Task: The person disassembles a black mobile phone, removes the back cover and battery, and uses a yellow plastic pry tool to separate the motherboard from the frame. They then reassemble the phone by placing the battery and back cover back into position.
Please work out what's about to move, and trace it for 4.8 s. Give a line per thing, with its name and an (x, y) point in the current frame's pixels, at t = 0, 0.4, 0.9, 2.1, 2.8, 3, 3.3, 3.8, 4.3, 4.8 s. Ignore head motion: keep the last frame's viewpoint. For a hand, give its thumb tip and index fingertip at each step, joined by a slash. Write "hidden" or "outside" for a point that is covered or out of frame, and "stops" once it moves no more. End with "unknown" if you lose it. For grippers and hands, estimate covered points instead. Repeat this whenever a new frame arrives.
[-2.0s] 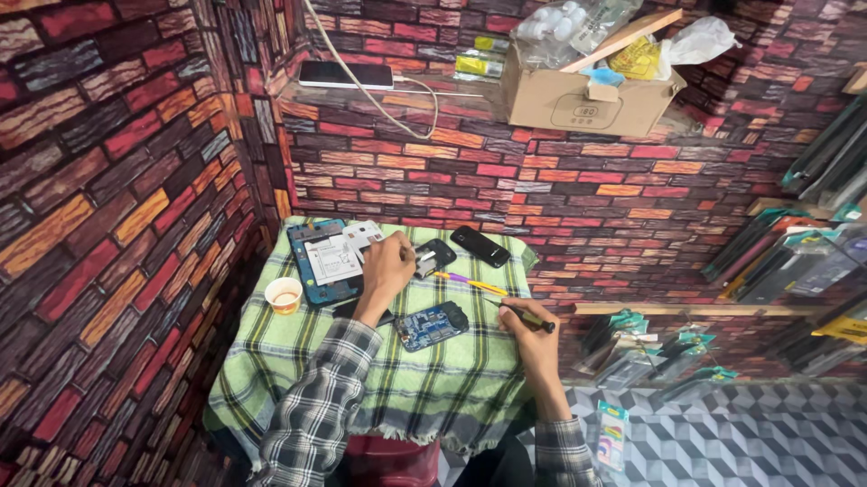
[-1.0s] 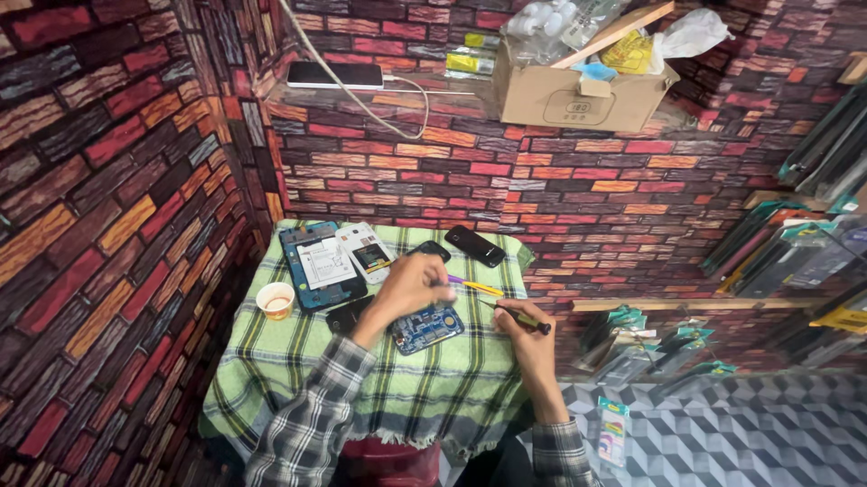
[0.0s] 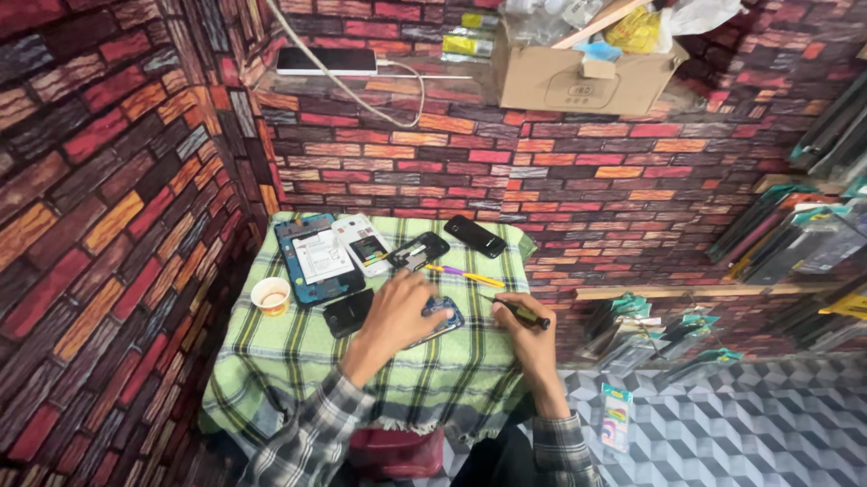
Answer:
blue phone motherboard: (433, 319) (423, 321) (420, 322) (413, 302) (398, 285) (390, 280) (393, 287) (391, 289) stops
black and green screwdriver: (519, 313) (518, 317) (518, 322) (515, 319) (481, 285) (464, 283) (461, 299) stops
yellow and purple toothbrush: (465, 275) (465, 275) (465, 275) (465, 275) (465, 275) (465, 275) (463, 274) (472, 273) (476, 268) (494, 280)
left hand: (447, 315)/(434, 294) (434, 344)/(419, 295) (429, 342)/(415, 301) (410, 299)/(411, 296) (388, 288)/(387, 284) (383, 284)/(382, 282) (386, 288)/(386, 287) (380, 284)/(383, 286) (372, 281)/(379, 273) (374, 280)/(381, 276)
right hand: (496, 308)/(496, 297) (495, 311)/(487, 308) (496, 320)/(486, 316) (496, 323)/(489, 307) (470, 292)/(493, 298) (460, 295)/(482, 299) (467, 284)/(478, 285) (483, 277)/(484, 273) (499, 262)/(491, 276) (540, 278)/(528, 287)

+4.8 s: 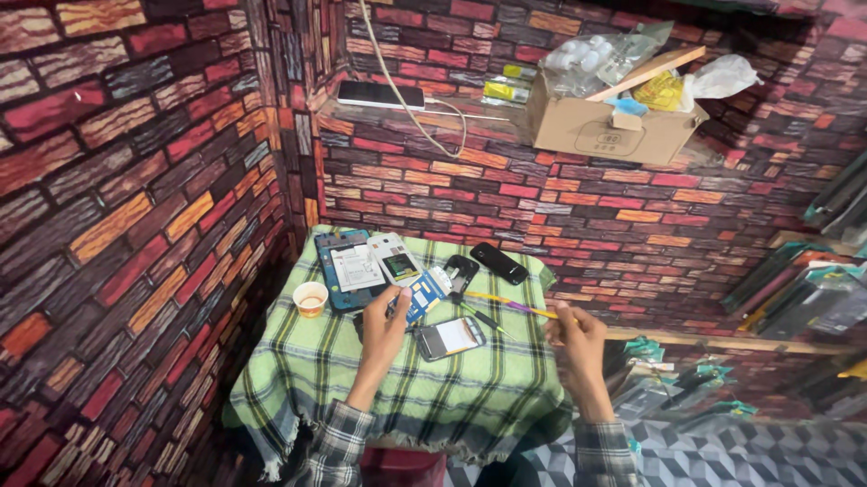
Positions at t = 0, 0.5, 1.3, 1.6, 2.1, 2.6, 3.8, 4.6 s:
blue phone motherboard: (423, 294) (416, 283) (443, 289) (436, 295) (432, 298) (439, 304) (438, 299) (432, 297)
yellow and purple toothbrush: (515, 306) (534, 289) (494, 310) (494, 310) (490, 316) (493, 317) (473, 329) (470, 319)
left hand: (407, 291)/(413, 288) (411, 283)/(414, 288) (434, 277)/(451, 277) (425, 275)/(454, 289) (424, 275)/(446, 287) (433, 283)/(454, 296) (429, 277)/(452, 297) (407, 265)/(454, 285)
right hand: (561, 305)/(549, 313) (552, 328)/(554, 329) (509, 331)/(504, 324) (510, 327)/(507, 329) (507, 332)/(506, 323) (510, 333)/(508, 327) (498, 347)/(492, 330) (482, 356)/(476, 343)

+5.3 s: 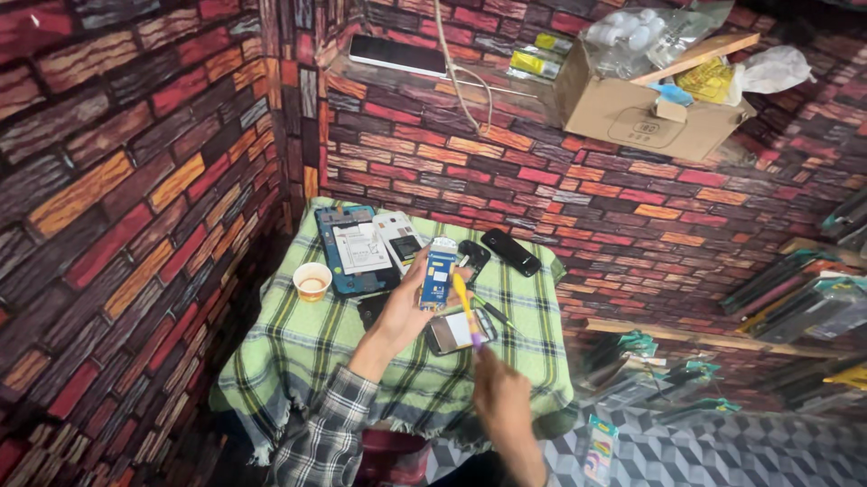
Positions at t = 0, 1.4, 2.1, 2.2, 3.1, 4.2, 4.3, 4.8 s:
blue phone motherboard: (438, 275) (428, 285) (427, 284) (427, 282) (439, 296) (443, 308) stops
yellow and purple toothbrush: (473, 329) (458, 347) (455, 341) (450, 352) (472, 341) (466, 342) (460, 341) (451, 346)
left hand: (419, 261)/(442, 246) (417, 261)/(442, 259) (432, 283)/(456, 277) (432, 280)/(454, 273) (406, 261)/(460, 283) (420, 276)/(468, 296) (422, 280)/(469, 296) (422, 285)/(472, 300)
right hand: (481, 358)/(481, 347) (461, 382)/(460, 373) (453, 379)/(452, 351) (447, 387)/(451, 357) (468, 392)/(467, 355) (479, 382)/(478, 339) (471, 384)/(470, 344) (464, 385)/(465, 349)

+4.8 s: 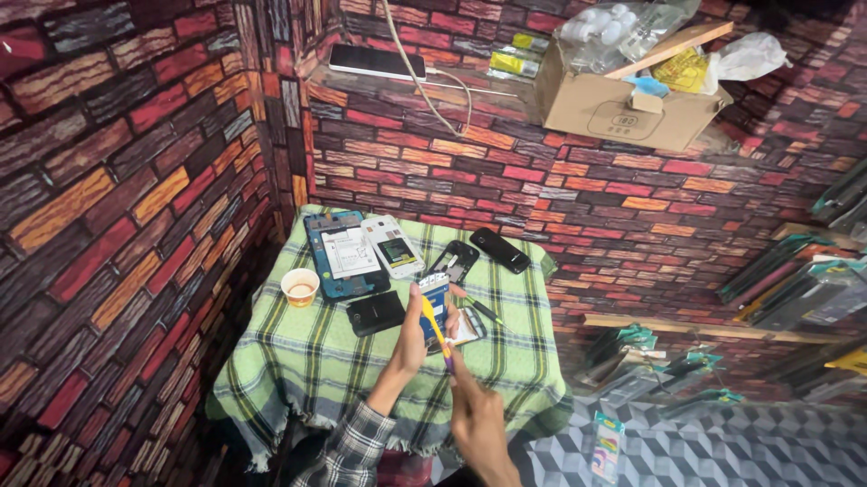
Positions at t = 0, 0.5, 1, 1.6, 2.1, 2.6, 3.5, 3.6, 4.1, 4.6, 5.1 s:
yellow and purple toothbrush: (443, 345) (463, 334) (439, 350) (453, 341) (464, 335) (461, 335) (484, 344) (484, 344) (478, 342) (456, 340) (440, 357)
left hand: (410, 285)/(461, 298) (412, 285)/(464, 299) (409, 287)/(457, 301) (411, 291)/(456, 300) (413, 289)/(457, 306) (409, 289)/(455, 294) (439, 288)/(438, 280) (435, 288)/(436, 276) (428, 286)/(434, 278) (402, 274)/(443, 274) (398, 278)/(432, 277)
right hand: (457, 382)/(457, 346) (472, 376)/(475, 337) (447, 386)/(450, 349) (458, 377)/(462, 342) (468, 375)/(474, 338) (469, 370)/(473, 340) (493, 372)/(488, 359) (491, 371)/(486, 358) (487, 366)/(483, 353) (466, 367)/(464, 350) (451, 388)/(452, 369)

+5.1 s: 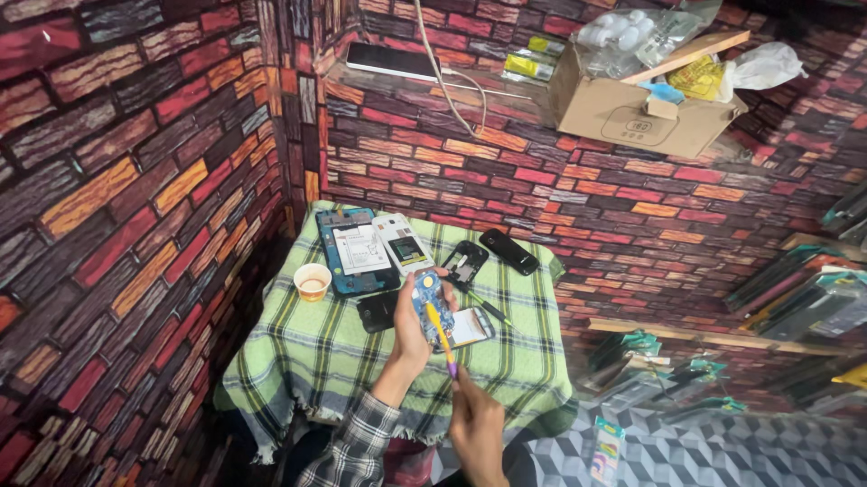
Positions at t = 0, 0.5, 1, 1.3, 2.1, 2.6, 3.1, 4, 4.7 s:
blue phone motherboard: (432, 306) (431, 309) (434, 310) (435, 312) (443, 309) (443, 291) (463, 267) (457, 269) (450, 273)
yellow and purple toothbrush: (448, 356) (450, 359) (445, 361) (454, 354) (529, 305) (540, 308) stops
left hand: (409, 276)/(443, 277) (410, 280)/(441, 279) (406, 280)/(443, 280) (408, 280)/(446, 280) (422, 275)/(460, 277) (429, 260)/(451, 257) (452, 273)/(453, 257) (446, 272)/(447, 260) (447, 272)/(443, 257)
right hand: (458, 387)/(459, 369) (459, 393)/(459, 375) (455, 391)/(456, 373) (462, 385)/(463, 367) (535, 314)/(538, 298) (465, 286)/(463, 272) (464, 276)/(466, 264) (452, 283)/(453, 266) (452, 285)/(451, 272)

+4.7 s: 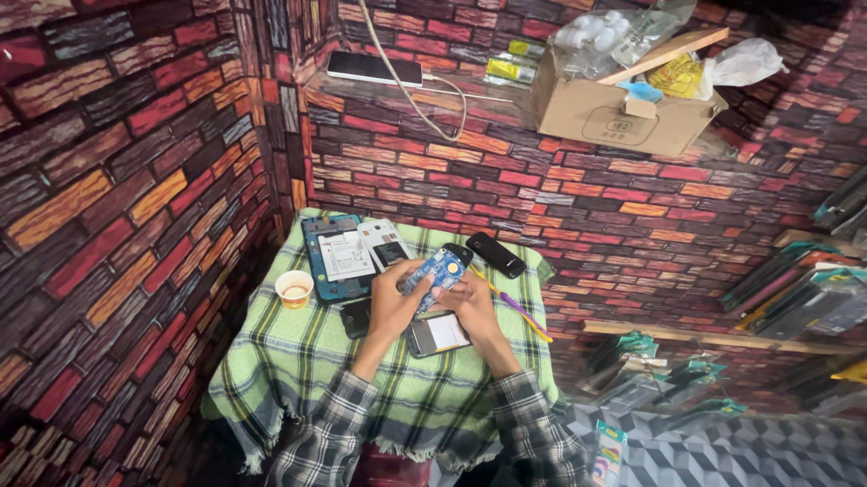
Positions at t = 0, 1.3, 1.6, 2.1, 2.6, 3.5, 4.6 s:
blue phone motherboard: (432, 279) (435, 285) (439, 277) (441, 280) (441, 280) (436, 272) (462, 434)
left hand: (429, 277)/(425, 262) (433, 286)/(433, 272) (429, 283)/(426, 276) (433, 284)/(428, 278) (434, 282)/(430, 276) (428, 277)/(418, 262) (420, 420)/(469, 376)
right hand: (435, 290)/(434, 277) (450, 279)/(448, 271) (447, 283)/(453, 263) (439, 292)/(451, 269) (440, 289)/(452, 267) (456, 280)/(456, 266) (595, 399)/(532, 401)

